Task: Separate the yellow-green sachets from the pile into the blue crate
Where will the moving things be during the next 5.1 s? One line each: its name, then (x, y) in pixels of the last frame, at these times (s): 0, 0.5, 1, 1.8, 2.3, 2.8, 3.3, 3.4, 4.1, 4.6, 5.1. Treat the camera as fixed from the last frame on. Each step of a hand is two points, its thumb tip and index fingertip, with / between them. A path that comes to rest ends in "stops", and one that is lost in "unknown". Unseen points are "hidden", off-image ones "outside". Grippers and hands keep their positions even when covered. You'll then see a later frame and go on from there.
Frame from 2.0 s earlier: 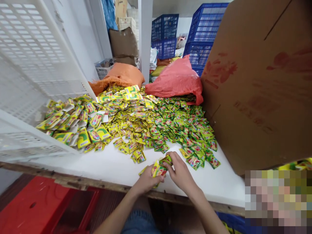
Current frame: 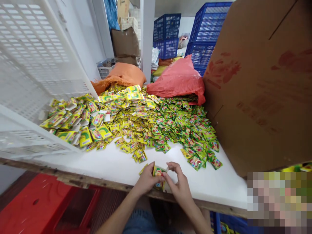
yellow sachet: (143, 170) (143, 170) (143, 170) (143, 170) (143, 170) (143, 170) (143, 170) (143, 170) (143, 170) (143, 170) (159, 176)
green sachet: hidden hidden hidden hidden hidden hidden hidden hidden (165, 145) (172, 162) (162, 180)
small yellow-green carton: (105, 132) (105, 132) (105, 132) (105, 132) (105, 132) (105, 132) (105, 132) (104, 131) (124, 149) (146, 171) (150, 172)
left hand: (165, 178)/(164, 167) (163, 174)/(161, 167) (161, 170)/(164, 168) (161, 175)/(163, 169) (156, 169)/(158, 168) (129, 160)/(128, 157) (108, 138)/(103, 130) (110, 134)/(100, 129) (129, 152)/(126, 145) (151, 176)/(151, 173) (155, 179)/(155, 174)
right hand: (165, 173)/(165, 166) (169, 170)/(165, 169) (166, 173)/(164, 169) (167, 173)/(163, 171) (234, 213)/(232, 210) (172, 179)/(168, 179) (168, 183)/(166, 180) (168, 182)/(165, 180) (167, 149)/(169, 141) (178, 162)/(176, 160) (168, 183)/(169, 183)

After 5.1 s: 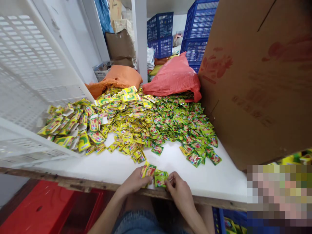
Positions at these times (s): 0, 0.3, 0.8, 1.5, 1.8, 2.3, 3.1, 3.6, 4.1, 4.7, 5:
yellow sachet: (158, 175) (163, 170) (173, 159) (159, 162) (159, 163) hidden hidden hidden hidden hidden hidden
green sachet: (161, 179) (160, 179) (168, 162) (160, 162) (163, 165) hidden hidden hidden hidden hidden hidden
small yellow-green carton: (148, 172) (149, 173) (152, 175) (154, 173) (156, 173) stops
left hand: (153, 179)/(154, 174) (155, 180)/(156, 173) (159, 182)/(158, 179) (161, 181)/(160, 180) (163, 181)/(162, 180) (164, 177)/(165, 174) (164, 175)/(164, 179) stops
right hand: (167, 182)/(168, 182) (163, 178)/(164, 170) (169, 161)/(169, 159) (162, 165)/(158, 165) (163, 165)/(160, 162) (159, 171)/(158, 169) (288, 214)/(301, 214) stops

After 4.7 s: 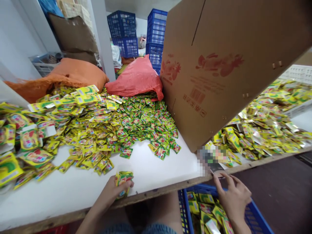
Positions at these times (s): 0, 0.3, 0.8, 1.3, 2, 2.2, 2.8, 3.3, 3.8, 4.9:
left hand: (132, 181)/(132, 183) (132, 181)/(132, 184) (131, 181)/(132, 184) (131, 181)/(131, 183) (132, 181)/(133, 181) (132, 181)/(133, 182) (132, 183)/(132, 181) (126, 185)/(127, 176) (129, 185)/(127, 174) (125, 180)/(127, 178)
right hand: (219, 178)/(222, 174) (219, 177)/(223, 175) (219, 177)/(223, 175) (219, 177)/(223, 175) (219, 177)/(223, 175) (219, 177)/(223, 174) (181, 172)/(181, 166) (123, 185)/(121, 180) (129, 178)/(131, 167) (131, 179)/(128, 175)

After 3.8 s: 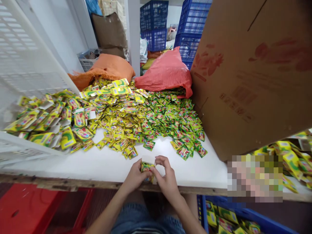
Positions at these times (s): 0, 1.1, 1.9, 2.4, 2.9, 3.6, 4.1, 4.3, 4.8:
small yellow-green carton: (148, 172) (152, 174) (151, 173) (152, 174) (151, 173) (151, 172) (151, 175) (151, 175) (183, 182)
left hand: (153, 173)/(151, 163) (150, 168)/(152, 167) (152, 163)/(153, 163) (152, 169)/(153, 165) (152, 169)/(146, 160) (149, 166)/(145, 162) (150, 167)/(153, 165) (151, 170)/(154, 165) (165, 176)/(159, 154)
right hand: (154, 167)/(156, 158) (156, 168)/(153, 164) (156, 165)/(154, 164) (157, 167)/(154, 165) (151, 163)/(150, 165) (153, 165)/(151, 161) (155, 167)/(153, 168) (155, 169)/(153, 165) (177, 175)/(176, 169)

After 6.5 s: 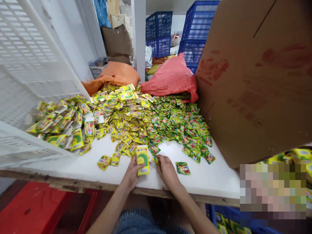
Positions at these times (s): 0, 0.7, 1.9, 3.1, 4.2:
small yellow-green carton: (142, 160) (145, 162) (152, 166) (157, 175) (157, 177)
small bunch of yellow and green sachets: (157, 161) (169, 164) (158, 157) hidden hidden
left hand: (145, 163)/(143, 154) (149, 162)/(148, 159) (159, 169)/(152, 159) (161, 171)/(155, 160) (156, 170)/(155, 160)
right hand: (159, 166)/(156, 157) (168, 162)/(167, 158) (158, 161)/(159, 150) (156, 168)/(157, 169) (164, 167)/(165, 159)

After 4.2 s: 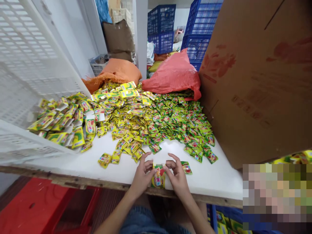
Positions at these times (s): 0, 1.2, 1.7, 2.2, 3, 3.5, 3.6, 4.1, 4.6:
small yellow-green carton: (90, 125) (90, 125) (90, 125) (103, 137) (129, 163) (162, 174) (172, 175) (174, 174) (170, 167)
yellow sachet: hidden hidden hidden hidden (143, 152) (184, 167) (184, 166) (185, 162) (187, 162)
left hand: (157, 169)/(155, 159) (161, 173)/(161, 165) (115, 140)/(111, 133) unknown
right hand: (165, 166)/(166, 158) (163, 171)/(161, 167) unknown

